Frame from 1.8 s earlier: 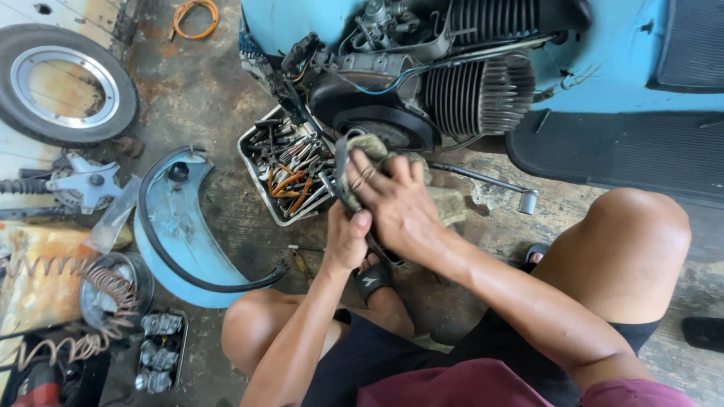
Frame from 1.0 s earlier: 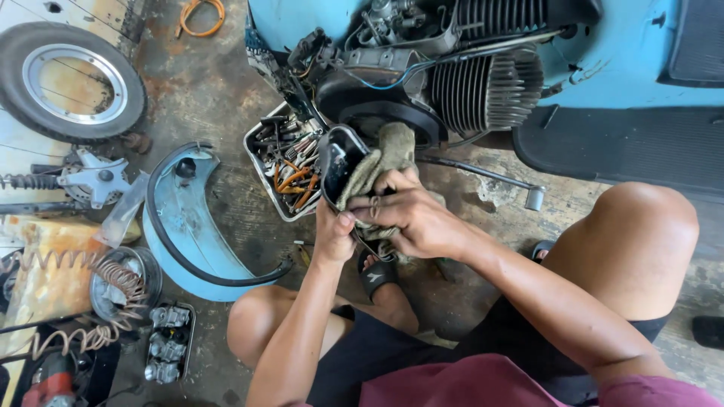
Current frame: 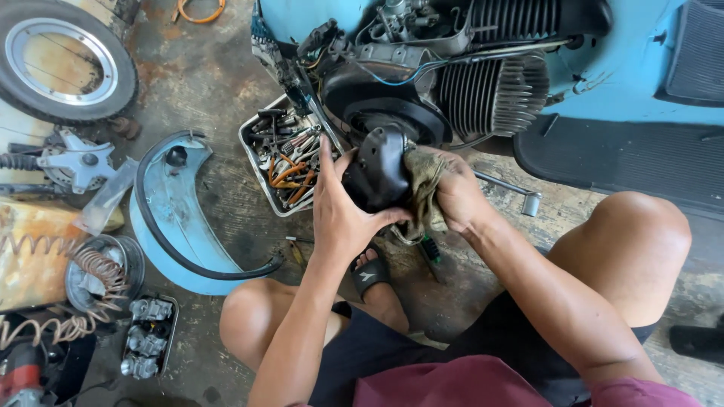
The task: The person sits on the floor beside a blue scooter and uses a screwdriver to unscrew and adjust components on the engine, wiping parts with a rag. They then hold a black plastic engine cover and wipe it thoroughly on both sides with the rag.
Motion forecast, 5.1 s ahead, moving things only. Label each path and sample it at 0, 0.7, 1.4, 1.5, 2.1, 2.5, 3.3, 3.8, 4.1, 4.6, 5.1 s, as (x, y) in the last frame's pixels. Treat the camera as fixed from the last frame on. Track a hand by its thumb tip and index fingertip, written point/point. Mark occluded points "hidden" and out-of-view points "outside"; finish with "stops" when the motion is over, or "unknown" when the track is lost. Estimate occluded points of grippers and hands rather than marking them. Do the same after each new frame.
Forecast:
black engine cover: (380, 170) (385, 174) (385, 163) (388, 162) (367, 164) (346, 157) (360, 157) (376, 167) (379, 165) (381, 169) (372, 173)
dirty olive rag: (423, 187) (440, 187) (439, 176) (437, 179) (429, 177) (420, 172) (431, 141) (416, 154) (419, 136) (417, 132) (409, 164)
left hand: (413, 218)/(323, 139) (324, 179)/(339, 178) (303, 165)/(341, 144) (316, 176)/(355, 155) (302, 184)/(334, 157) (280, 184)/(310, 157) (338, 179)/(303, 162) (357, 201)/(332, 167) (370, 199)/(326, 170) (374, 205)/(322, 169) (350, 208)/(330, 168)
right hand: (417, 163)/(407, 154) (427, 156)/(413, 152) (443, 140)/(426, 139) (445, 139)/(425, 138) (452, 137)/(429, 137) (456, 127)/(431, 131) (458, 135)/(443, 118) (399, 156)/(401, 128) (402, 142)/(394, 141) (413, 137)/(398, 147) (387, 175)/(401, 134)

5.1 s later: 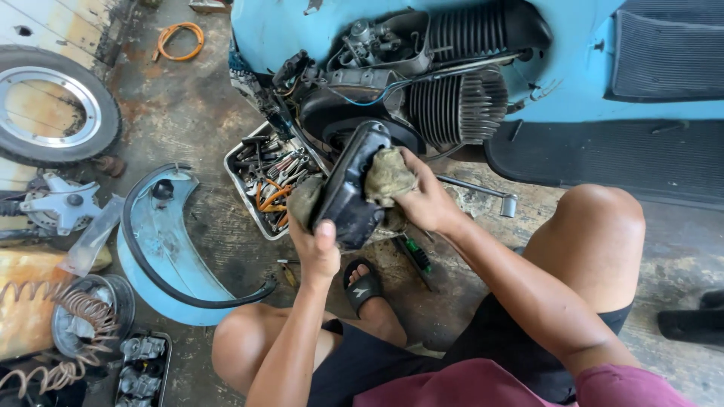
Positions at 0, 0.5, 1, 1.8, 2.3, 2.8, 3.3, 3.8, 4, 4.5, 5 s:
black engine cover: (354, 187) (359, 188) (363, 185) (359, 192) (358, 186) (351, 189) (339, 183) (332, 178) (338, 178) (356, 197) (336, 179)
dirty olive rag: (389, 176) (388, 170) (393, 163) (393, 169) (388, 165) (388, 173) (399, 185) (406, 169) (397, 169) (377, 173) (368, 169)
left hand: (335, 222)/(314, 184) (351, 218)/(307, 184) (373, 229)/(317, 190) (352, 226)/(298, 190) (349, 233)/(312, 188) (339, 220)/(309, 183) (296, 216)/(289, 182) (328, 224)/(277, 184) (340, 219)/(282, 181) (351, 219)/(315, 189) (304, 186)/(297, 178)
right hand: (368, 188)/(380, 148) (372, 188)/(388, 133) (364, 167)/(382, 145) (381, 173)/(381, 156) (363, 188)/(384, 146) (365, 189)/(379, 152) (421, 124)/(408, 135) (457, 122)/(439, 143) (421, 159)/(388, 149) (380, 191)/(368, 161) (373, 179)/(354, 157)

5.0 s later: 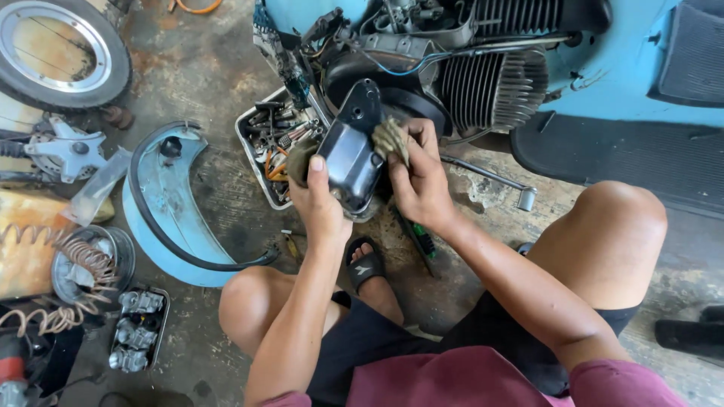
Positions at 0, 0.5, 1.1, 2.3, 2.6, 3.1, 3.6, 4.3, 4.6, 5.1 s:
black engine cover: (353, 149) (361, 154) (351, 156) (365, 151) (355, 145) (369, 139) (395, 144) (362, 144) (374, 147) (377, 164)
dirty olive rag: (390, 140) (372, 159) (382, 156) (438, 131) (441, 132) (437, 125) (435, 120) (434, 133) (460, 127) (435, 142)
left hand: (319, 154)/(312, 146) (332, 160)/(319, 152) (304, 145)/(330, 141) (319, 189)/(313, 151) (324, 192)/(304, 155) (363, 207)/(316, 154) (425, 217)/(381, 165) (309, 172)/(336, 153) (318, 168)/(342, 157) (332, 171)/(357, 174)
right hand: (394, 151)/(377, 126) (387, 171)/(380, 169) (393, 175)/(384, 160) (450, 116)/(449, 111) (462, 122)/(468, 108) (439, 132)/(436, 125) (480, 112)/(435, 106) (454, 112)/(438, 117) (496, 103)/(476, 109) (433, 144)/(426, 136)

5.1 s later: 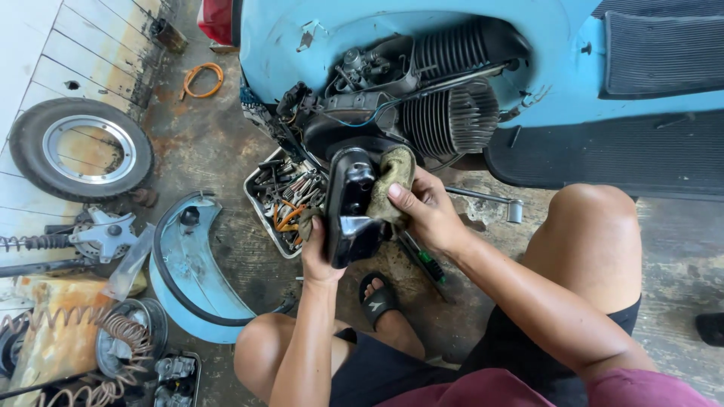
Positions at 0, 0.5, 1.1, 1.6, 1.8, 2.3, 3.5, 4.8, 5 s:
black engine cover: (354, 207) (346, 193) (308, 191) (356, 182) (362, 175) (364, 213) (364, 208) (369, 223) (368, 213)
dirty olive rag: (393, 183) (391, 175) (294, 225) (327, 229) (322, 220) (328, 192) (318, 172) (305, 197) (307, 192)
left hand: (315, 219)/(337, 218) (304, 216)/(327, 223) (312, 210)/(312, 201) (309, 218)/(320, 203) (273, 227)/(289, 197) (361, 210)/(302, 168) (336, 189)/(307, 165) (345, 208)/(320, 175) (256, 220)/(292, 166)
right hand: (390, 185)/(385, 178) (389, 157)/(387, 160) (354, 270)/(341, 195) (369, 216)/(367, 182) (356, 217)/(377, 168) (355, 252)/(366, 189) (362, 247)/(376, 187) (388, 255)/(368, 199) (375, 239)/(364, 189)

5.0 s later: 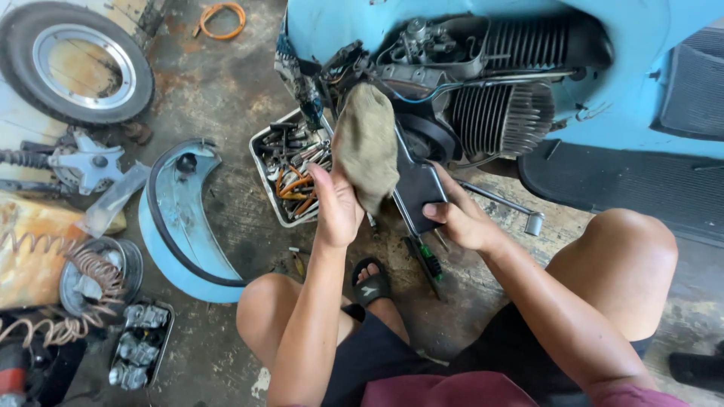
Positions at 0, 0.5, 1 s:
black engine cover: (412, 184) (409, 196) (397, 192)
dirty olive rag: (365, 145) (365, 141) (351, 132)
left hand: (307, 163)/(354, 114) (381, 151)/(368, 120) (367, 137)/(368, 130)
right hand: (416, 212)/(410, 159) (422, 224)/(405, 176) (417, 229)/(409, 175)

